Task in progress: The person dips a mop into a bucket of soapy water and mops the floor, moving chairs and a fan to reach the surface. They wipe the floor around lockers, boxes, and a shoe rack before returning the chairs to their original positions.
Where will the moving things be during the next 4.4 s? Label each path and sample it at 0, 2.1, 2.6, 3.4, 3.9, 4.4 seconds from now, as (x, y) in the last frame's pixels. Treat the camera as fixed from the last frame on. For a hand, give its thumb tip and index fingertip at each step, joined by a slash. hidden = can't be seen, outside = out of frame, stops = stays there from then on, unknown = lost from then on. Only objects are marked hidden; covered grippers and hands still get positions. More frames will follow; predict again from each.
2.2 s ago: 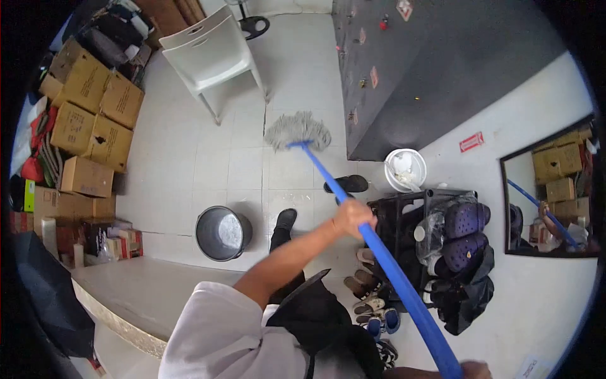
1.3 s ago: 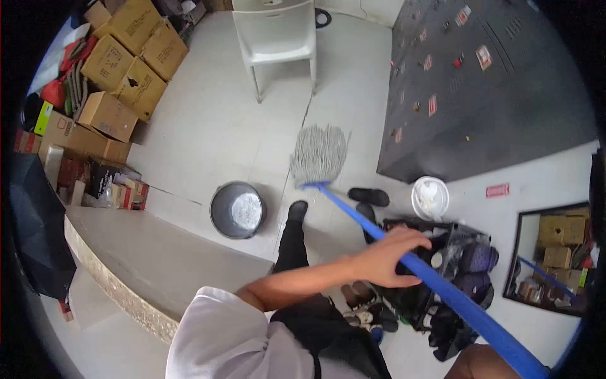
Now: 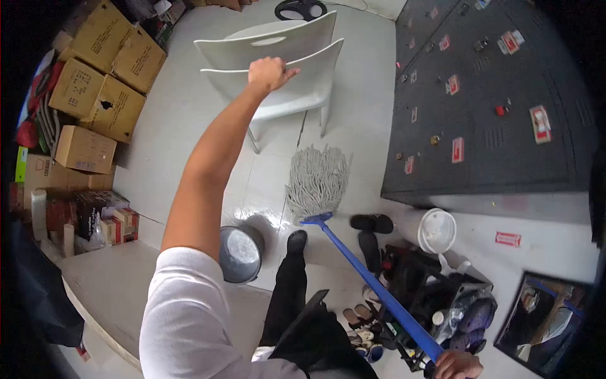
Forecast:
string mop with blue handle: (365, 273) (374, 352) (372, 368) outside outside outside
stacked white plastic chairs: (275, 78) (309, 243) stops
gray plastic bucket: (241, 253) (298, 303) (314, 325) (336, 352) stops
left hand: (302, 71)/(283, 69) (312, 325)/(311, 324) unknown
right hand: (461, 378)/(457, 377) outside unknown

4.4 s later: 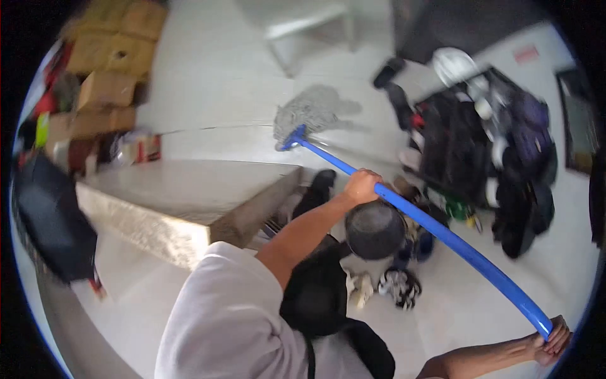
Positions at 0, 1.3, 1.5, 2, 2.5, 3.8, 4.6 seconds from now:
string mop with blue handle: (383, 192) (356, 220) (356, 196) (262, 137) (374, 288) (434, 335) (431, 315)
left hand: (377, 185)/(379, 180) (427, 270)/(422, 262) (432, 254)/(431, 249) (257, 133)/(252, 126) (407, 291)/(401, 285) (427, 350)/(429, 342) (415, 247)/(416, 241)

